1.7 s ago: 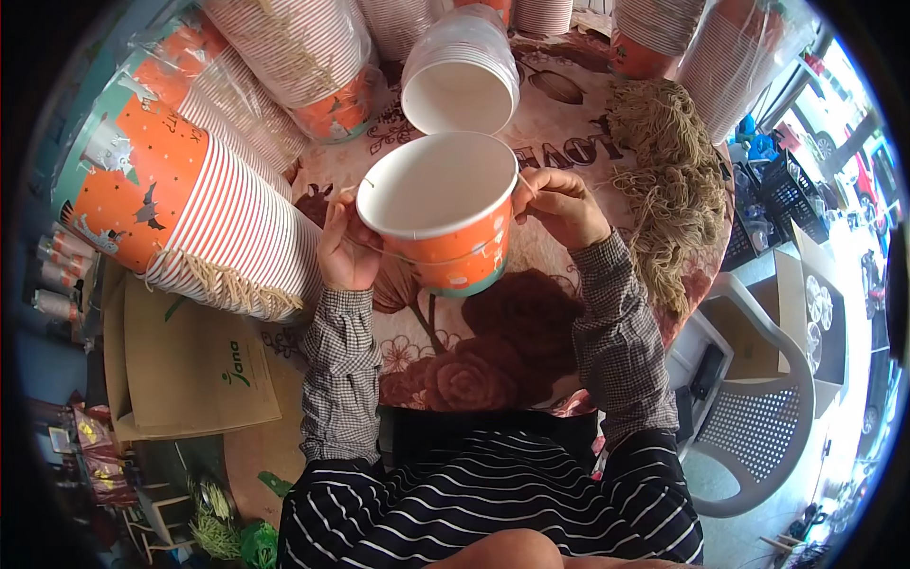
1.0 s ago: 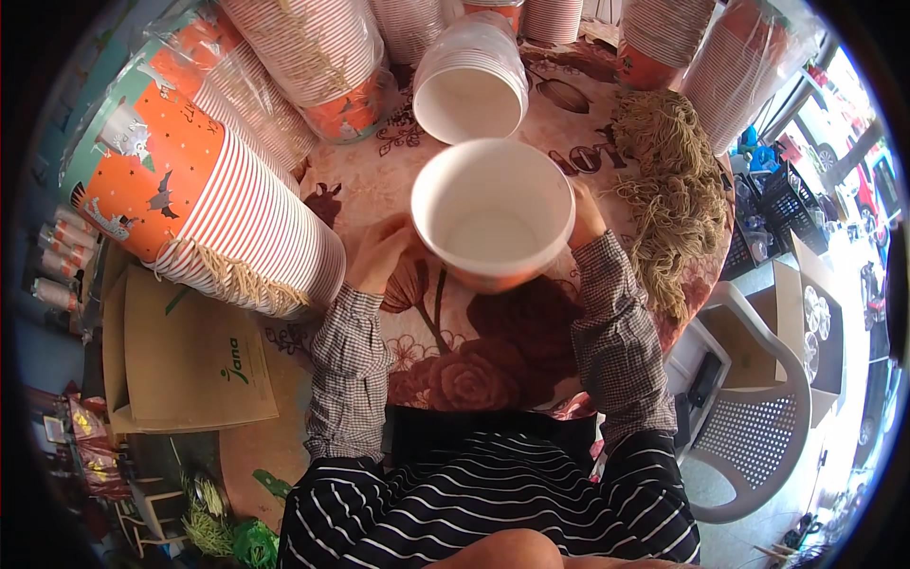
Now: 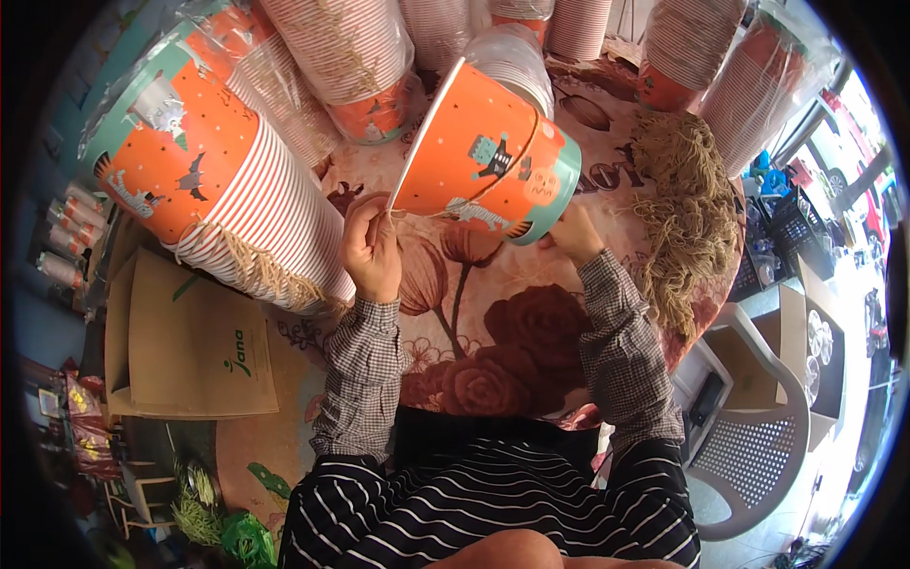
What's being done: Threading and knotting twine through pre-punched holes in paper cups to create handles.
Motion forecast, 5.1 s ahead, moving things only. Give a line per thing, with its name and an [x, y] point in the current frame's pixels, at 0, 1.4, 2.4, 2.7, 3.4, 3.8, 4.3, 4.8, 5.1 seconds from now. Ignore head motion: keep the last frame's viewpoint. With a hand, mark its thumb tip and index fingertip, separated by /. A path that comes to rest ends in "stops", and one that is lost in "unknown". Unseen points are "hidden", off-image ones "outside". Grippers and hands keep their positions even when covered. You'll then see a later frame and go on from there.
orange Halloween paper cup with twine handle: [481, 156] [158, 136] [171, 126] [170, 128] [173, 132] [167, 138] stops
orange Halloween paper cup: [512, 80] [512, 80] [512, 80] [512, 80] [512, 80] [512, 80] [512, 80] [498, 114] [497, 113]
left hand: [394, 206]/[392, 197] [106, 272]/[97, 237] [99, 129]/[96, 121] [107, 133]/[100, 128] [119, 130]/[99, 127] [129, 155]/[91, 136] [427, 269]/[440, 222] [451, 110]/[438, 101] [449, 107]/[436, 108]

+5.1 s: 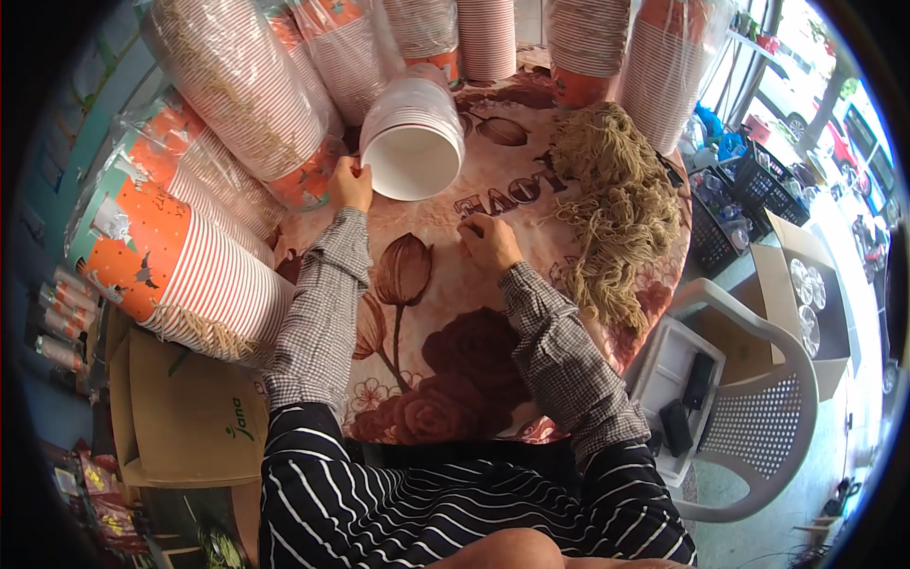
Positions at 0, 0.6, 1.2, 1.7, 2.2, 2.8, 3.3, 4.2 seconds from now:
orange Halloween paper cup: [411, 158] [384, 220] [389, 201] stops
piece of jute twine: hidden hidden [537, 215] [454, 270] [438, 272] [479, 246] [428, 269] [436, 267]
left hand: [369, 162]/[358, 166] [336, 248]/[334, 246] [406, 271]/[404, 252] [420, 255]/[457, 271] [425, 268]/[435, 273] [427, 277]/[439, 281] [435, 280]/[443, 288] [432, 265]/[445, 281]
right hand: [464, 227]/[465, 228] [564, 211]/[569, 213] [526, 220]/[533, 221] [448, 252]/[445, 254] [446, 258]/[446, 256] [537, 198]/[541, 197] [455, 257]/[445, 256] [446, 266]/[445, 266]

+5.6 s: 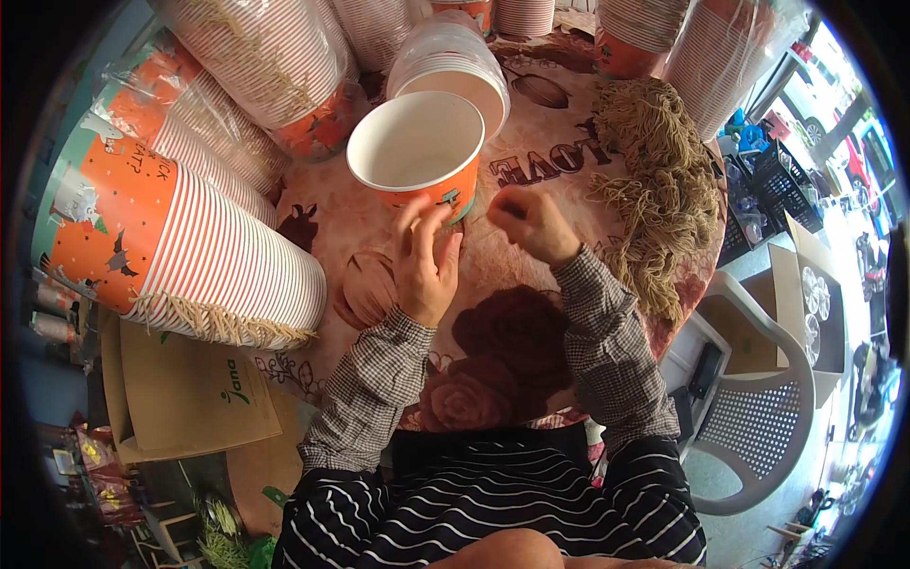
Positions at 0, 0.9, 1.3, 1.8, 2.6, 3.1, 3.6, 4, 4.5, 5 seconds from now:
orange Halloween paper cup: [418, 154] [421, 168] [391, 169] [408, 168] [415, 170] [417, 171] [413, 171] [383, 179] stops
piece of jute twine: [476, 218] [499, 179] [453, 223] [459, 208] [462, 207] [461, 210] [457, 228] [460, 225] [456, 214] [455, 215]
left hand: [457, 232]/[449, 210] [419, 226]/[412, 211] [444, 226]/[434, 209] [445, 234]/[439, 219] [459, 230]/[444, 210] [461, 229]/[445, 205] [441, 230]/[442, 219] [446, 228]/[447, 222] [459, 234]/[457, 225] [459, 240]/[461, 229]
right hand: [497, 213]/[497, 212] [525, 172]/[520, 178] [474, 216]/[470, 221] [480, 203]/[474, 208] [480, 203]/[475, 205] [475, 208]/[471, 210] [461, 225]/[460, 212] [457, 237]/[450, 205] [470, 230]/[468, 225] [469, 223]/[463, 225]

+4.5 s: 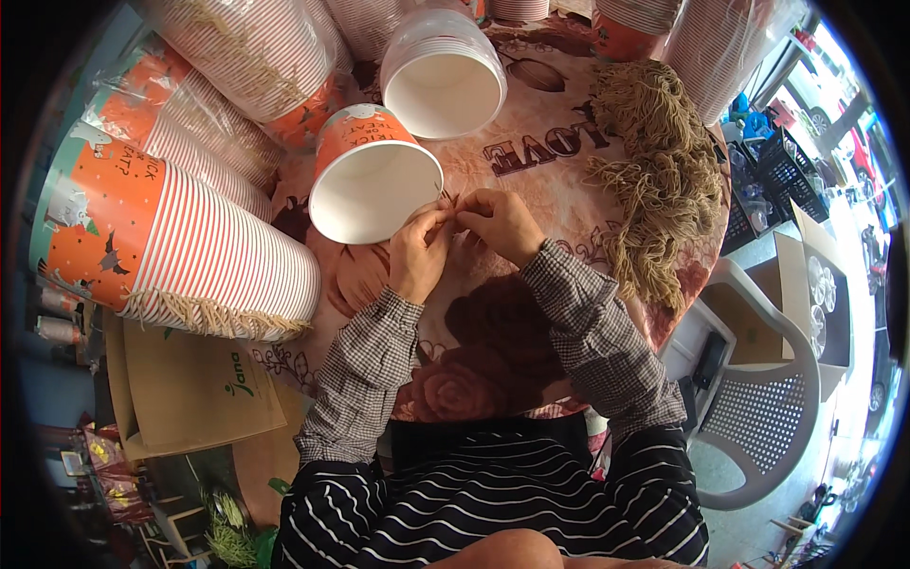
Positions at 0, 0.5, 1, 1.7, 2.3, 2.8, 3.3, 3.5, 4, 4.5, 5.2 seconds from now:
orange Halloween paper cup: [374, 174] [372, 174] [377, 164] [367, 169] [405, 158] [452, 151] [446, 152] [444, 153] [430, 159] stops
piece of jute twine: [449, 201] [448, 202] [450, 209] [446, 217] [459, 221] [460, 228] [445, 218] [445, 220] [441, 230] [445, 229] [448, 219]
left hand: [452, 221]/[450, 212] [452, 227]/[455, 216] [444, 218]/[451, 206] [435, 207]/[438, 207] [455, 227]/[454, 217] [446, 226]/[446, 220] [435, 222]/[432, 215] [437, 223]/[436, 217] [433, 230]/[430, 225] [445, 230]/[439, 231] [434, 214]/[441, 216]

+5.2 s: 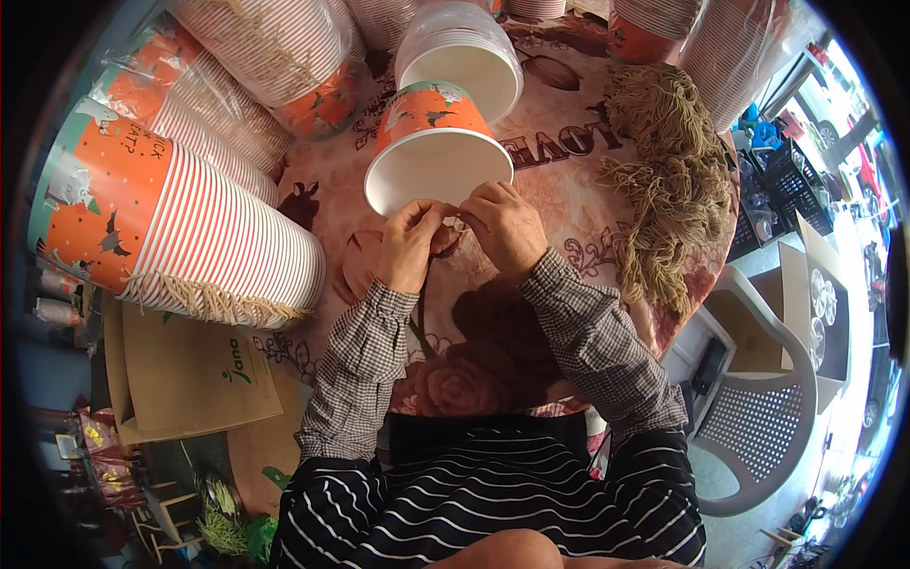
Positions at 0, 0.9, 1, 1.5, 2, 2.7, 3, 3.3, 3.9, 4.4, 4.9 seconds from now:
orange Halloween paper cup: [437, 151] [431, 153] [425, 154] [404, 159] [392, 171] [378, 179] [368, 182] stops
right hand: [469, 215]/[468, 208] [481, 197]/[480, 191] [479, 199]/[478, 196] [475, 210]/[476, 205] [470, 212]/[465, 203] [462, 222]/[457, 208] [462, 217]/[460, 210] [469, 208]/[468, 212] [467, 211]/[470, 208] [467, 212]/[468, 208] [464, 222]/[462, 206]

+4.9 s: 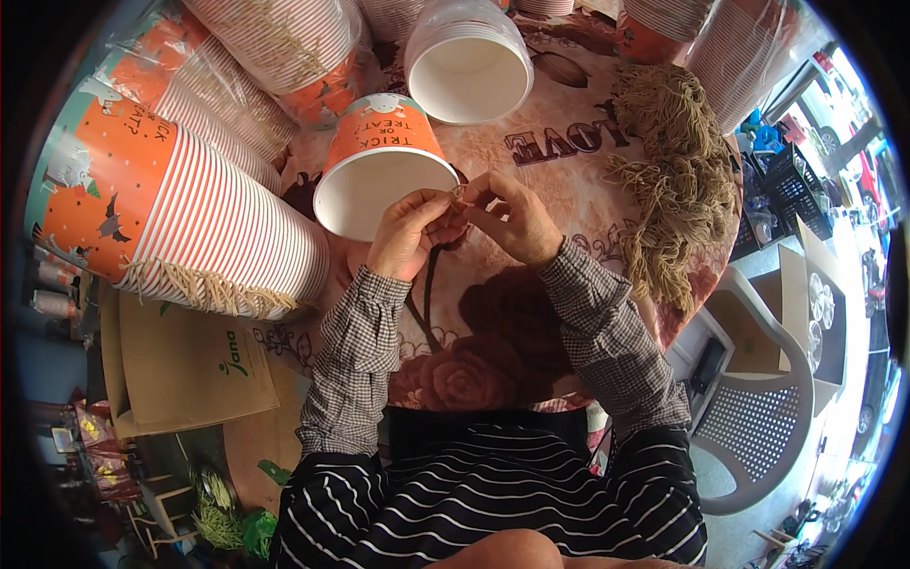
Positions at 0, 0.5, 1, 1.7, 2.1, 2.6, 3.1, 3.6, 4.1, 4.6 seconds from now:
piece of jute twine: [459, 199] [461, 201] [464, 203] [465, 207] [470, 211] [468, 204] [466, 193] [467, 195] [468, 206] [473, 216]
left hand: [443, 198]/[453, 198] [444, 200]/[453, 200] [456, 206]/[457, 199] [456, 209]/[457, 189] [462, 214]/[466, 190] [459, 210]/[461, 181] [454, 208]/[464, 218] [461, 208]/[468, 205] [469, 209]/[473, 193] [456, 207]/[462, 205]
right hand: [473, 214]/[471, 198] [476, 202]/[474, 194] [476, 197]/[475, 193] [482, 200]/[475, 206] [481, 201]/[477, 215] [482, 204]/[485, 213] [487, 195]/[483, 199] [485, 195]/[485, 201] [480, 207]/[483, 214] [484, 200]/[478, 215]

